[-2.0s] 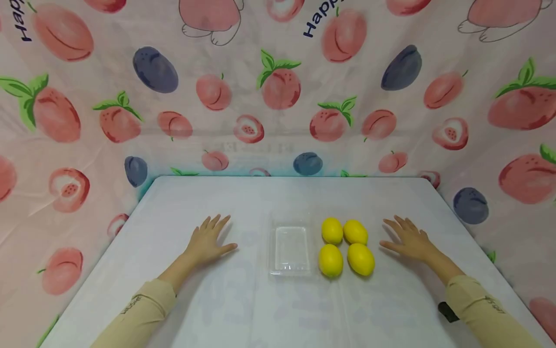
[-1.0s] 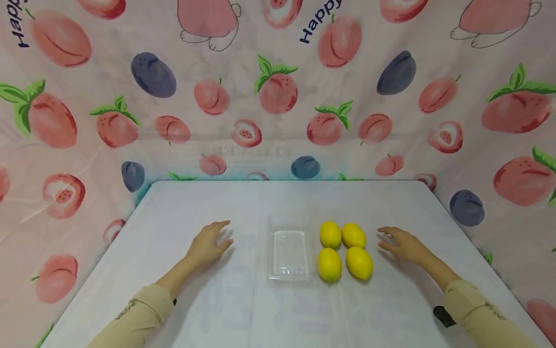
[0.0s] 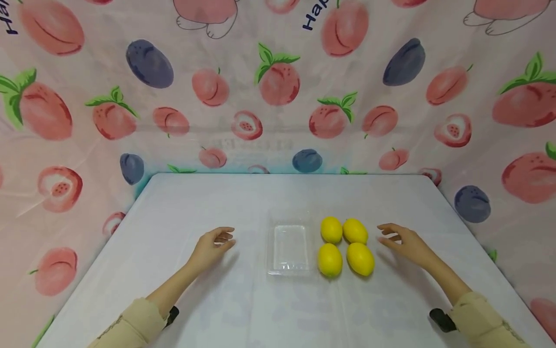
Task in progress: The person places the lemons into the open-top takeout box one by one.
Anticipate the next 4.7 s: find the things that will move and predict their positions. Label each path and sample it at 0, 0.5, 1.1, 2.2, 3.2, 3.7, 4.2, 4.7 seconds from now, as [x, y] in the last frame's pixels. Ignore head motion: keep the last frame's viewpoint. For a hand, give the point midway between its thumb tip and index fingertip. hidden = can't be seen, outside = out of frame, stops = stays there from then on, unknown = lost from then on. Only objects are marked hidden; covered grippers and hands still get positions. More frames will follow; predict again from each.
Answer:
yellow lemon: [361, 259] [361, 259] [361, 259] [359, 261] [356, 245] [342, 235] [326, 227] [311, 219]
left hand: [236, 235] [244, 241] [257, 248] [269, 252] stops
right hand: [378, 233] [377, 237] [370, 246] [359, 253] [356, 238] [342, 226] [325, 220] [310, 211]

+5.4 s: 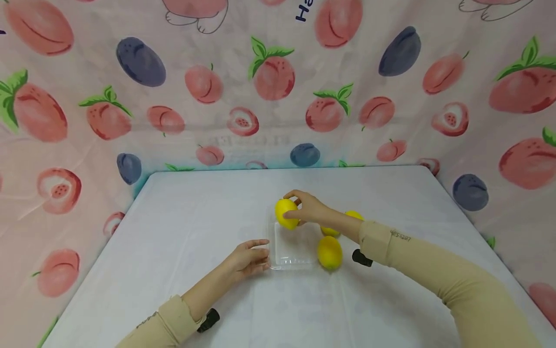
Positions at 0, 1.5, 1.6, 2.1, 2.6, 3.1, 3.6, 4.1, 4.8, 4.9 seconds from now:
yellow lemon: [288, 214] [283, 226] stops
right hand: [285, 208] [281, 220] [281, 220] [283, 219] [286, 219] [290, 220] [296, 218] [311, 221] [328, 231] [330, 231]

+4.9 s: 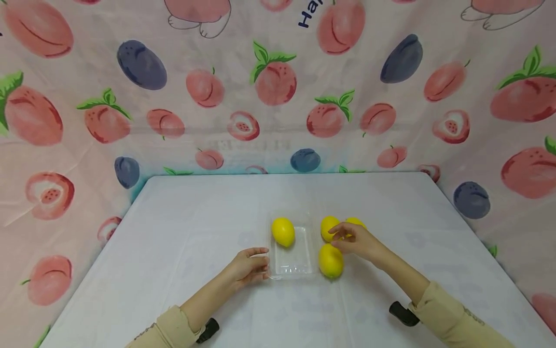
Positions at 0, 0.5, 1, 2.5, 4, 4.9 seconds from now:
yellow lemon: [331, 261] [331, 261] [329, 260] [337, 261] [312, 229] [305, 226]
right hand: [331, 238] [333, 244] [329, 251] [336, 251] [309, 220] [299, 219]

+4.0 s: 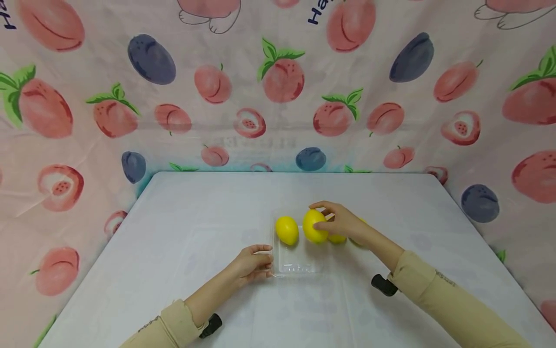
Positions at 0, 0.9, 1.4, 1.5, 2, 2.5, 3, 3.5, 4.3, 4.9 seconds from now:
right hand: [313, 217] [303, 216] [302, 222] [302, 223] [300, 225] [301, 221] [302, 222] [309, 217] [333, 209] [350, 208]

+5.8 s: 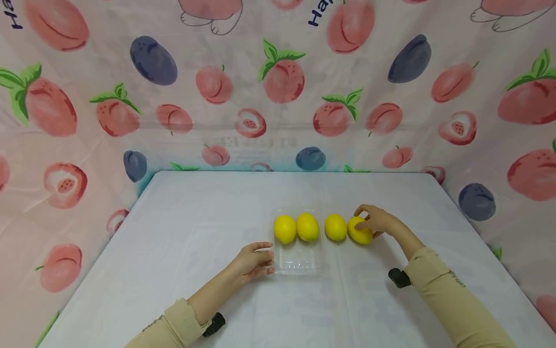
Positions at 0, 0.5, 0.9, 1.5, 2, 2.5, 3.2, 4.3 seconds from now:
yellow lemon: [361, 230] [362, 230] [362, 224] [337, 223] [319, 229] [303, 236] [294, 249] [289, 254]
right hand: [355, 222] [359, 222] [357, 214] [334, 213] [317, 219] [301, 228] [292, 240] [290, 247]

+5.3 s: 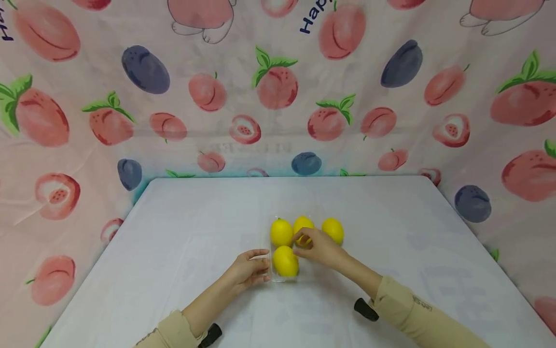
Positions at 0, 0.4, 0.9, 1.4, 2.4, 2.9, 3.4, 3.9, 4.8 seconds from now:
yellow lemon: [333, 231] [333, 231] [333, 231] [333, 231] [332, 232] [334, 230] [332, 228] [331, 229] [312, 249]
right hand: [295, 246] [312, 227] [327, 213] [328, 216] [326, 225] [328, 223] [328, 222] [326, 223] [307, 240]

